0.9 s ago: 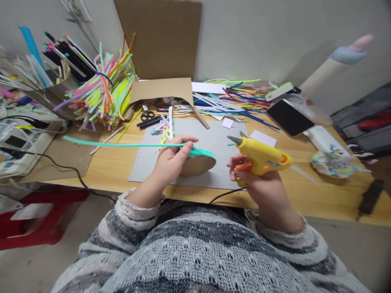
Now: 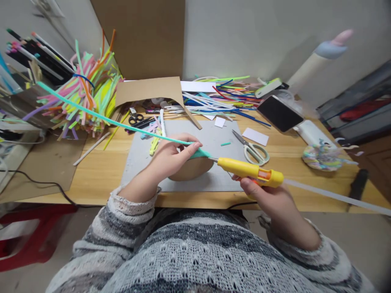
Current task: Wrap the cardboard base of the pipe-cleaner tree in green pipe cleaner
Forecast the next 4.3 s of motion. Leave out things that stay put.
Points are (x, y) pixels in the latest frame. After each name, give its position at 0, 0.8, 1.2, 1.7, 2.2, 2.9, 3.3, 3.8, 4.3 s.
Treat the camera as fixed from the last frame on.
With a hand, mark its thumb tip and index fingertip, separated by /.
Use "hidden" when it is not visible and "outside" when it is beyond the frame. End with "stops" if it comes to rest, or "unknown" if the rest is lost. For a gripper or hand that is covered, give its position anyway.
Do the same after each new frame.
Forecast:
pipe-cleaner tree with round cardboard base: (192, 166) (189, 166) (189, 167) (189, 167) (188, 168) (181, 176) (183, 181) (176, 178) (176, 178)
yellow hot glue gun: (250, 171) (251, 169) (249, 167) (246, 167) (248, 166) (240, 163) (219, 147) (209, 145) (212, 146)
green pipe cleaner: (122, 125) (129, 140) (132, 138) (136, 139) (135, 139) (135, 238) (126, 277) outside outside
left hand: (199, 144)/(201, 148) (194, 145)/(196, 146) (194, 146)/(195, 145) (193, 146)/(196, 144) (193, 146)/(195, 144) (170, 175)/(169, 168) (212, 186)/(211, 169) (230, 217)/(230, 207) (232, 213)/(225, 209)
right hand: (238, 178)/(236, 176) (240, 175)/(239, 173) (236, 174)/(238, 175) (232, 174)/(235, 175) (235, 174)/(235, 173) (228, 172)/(224, 167) (216, 158)/(215, 155) (207, 154)/(208, 146) (211, 155)/(210, 146)

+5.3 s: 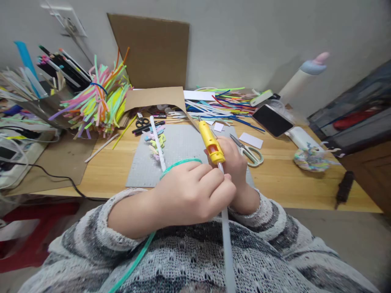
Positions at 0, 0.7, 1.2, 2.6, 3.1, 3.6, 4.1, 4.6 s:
pipe-cleaner tree with round cardboard base: (182, 165) (178, 171) (176, 174) (195, 160) stops
yellow hot glue gun: (211, 142) (215, 142) (236, 156) (243, 152) (243, 149) (242, 148) stops
green pipe cleaner: (141, 256) (141, 256) (126, 230) (163, 131) (152, 132) (155, 134) stops
left hand: (229, 186)/(222, 187) (218, 179)/(228, 171) (159, 190)/(159, 164) (197, 160)/(195, 131) (195, 160)/(196, 150) (194, 161)/(194, 150) stops
right hand: (212, 150)/(210, 143) (211, 152)/(211, 145) (229, 162)/(224, 162) (237, 157)/(236, 165) (234, 156)/(239, 160) (232, 154)/(242, 164) (229, 154)/(241, 163) (227, 155)/(238, 162)

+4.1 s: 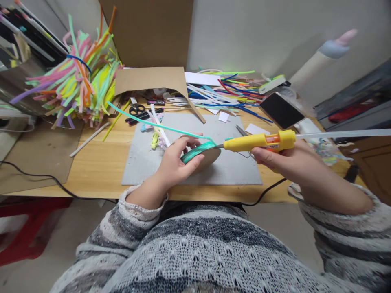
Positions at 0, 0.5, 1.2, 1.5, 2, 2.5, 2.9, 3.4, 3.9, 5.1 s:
yellow hot glue gun: (260, 142) (259, 143) (253, 146) (253, 145) (257, 145) (261, 145) (262, 147) (276, 139) (240, 151) (250, 146)
green pipe cleaner: (158, 125) (155, 128) (156, 127) (154, 127) (156, 128) (156, 128) (156, 128) (155, 127) (155, 127) (120, 154)
left hand: (203, 157)/(201, 146) (204, 157)/(201, 146) (203, 158)/(202, 146) (204, 158)/(201, 146) (203, 158)/(201, 147) (203, 158)/(201, 146) (203, 158)/(201, 146) (203, 158)/(200, 145) (203, 158)/(200, 134) (201, 145)/(207, 141)
right hand: (247, 150)/(257, 160) (246, 151)/(254, 159) (240, 155)/(241, 158) (240, 152)/(243, 157) (245, 152)/(244, 155) (248, 152)/(250, 156) (249, 154)/(250, 157) (269, 141)/(259, 148) (236, 148)/(245, 162) (213, 154)/(209, 136)

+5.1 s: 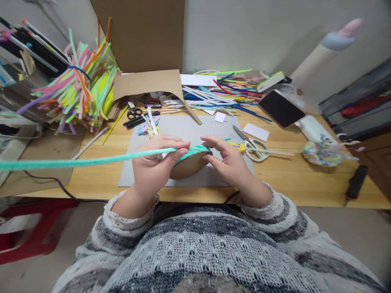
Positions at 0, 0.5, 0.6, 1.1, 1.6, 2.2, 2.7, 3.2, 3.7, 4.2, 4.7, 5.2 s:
green pipe cleaner: (104, 160) (105, 172) (105, 167) (105, 170) (106, 186) (105, 185) (104, 186) (105, 210) stops
left hand: (186, 149)/(190, 146) (182, 154)/(185, 151) (181, 155)/(183, 153) (178, 157)/(179, 155) (176, 161)/(177, 160) (174, 159)/(176, 159) (168, 159)/(170, 160) (168, 165)/(170, 164) stops
right hand: (205, 156)/(199, 139) (205, 156)/(196, 144) stops

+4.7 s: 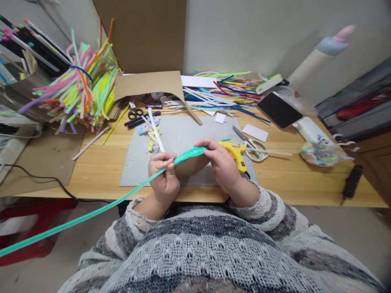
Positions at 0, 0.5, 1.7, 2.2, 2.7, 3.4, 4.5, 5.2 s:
green pipe cleaner: (107, 208) (107, 209) (106, 211) (106, 211) (105, 212) (120, 222) (111, 221) (117, 229)
left hand: (171, 164)/(173, 164) (171, 164)/(172, 165) (170, 164)/(171, 164) (171, 164)/(171, 164) (171, 164)/(173, 164) (186, 160)/(186, 158) (185, 160)/(182, 164) (187, 160)/(184, 164)
right hand: (205, 152)/(196, 147) (209, 150)/(197, 146) (227, 148)/(222, 155) (220, 148)/(222, 152) (197, 163)/(197, 141) (194, 159)/(192, 144) (198, 159)/(195, 143) (195, 154)/(193, 144)

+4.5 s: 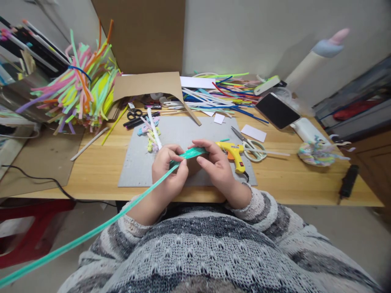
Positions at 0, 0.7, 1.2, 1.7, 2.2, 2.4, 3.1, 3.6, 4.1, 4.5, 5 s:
green pipe cleaner: (110, 221) (116, 230) (120, 231) (123, 230) (122, 232) (115, 233) (120, 234) (121, 235) (123, 235) stops
right hand: (197, 159)/(194, 144) (194, 155)/(192, 145) (207, 154)/(199, 142) (209, 162)/(199, 149) (200, 169)/(192, 153) (206, 161)/(202, 152) (242, 158)/(244, 161) (247, 142)/(239, 147) (229, 158)/(226, 174) (194, 165)/(185, 154) (205, 156)/(197, 152)

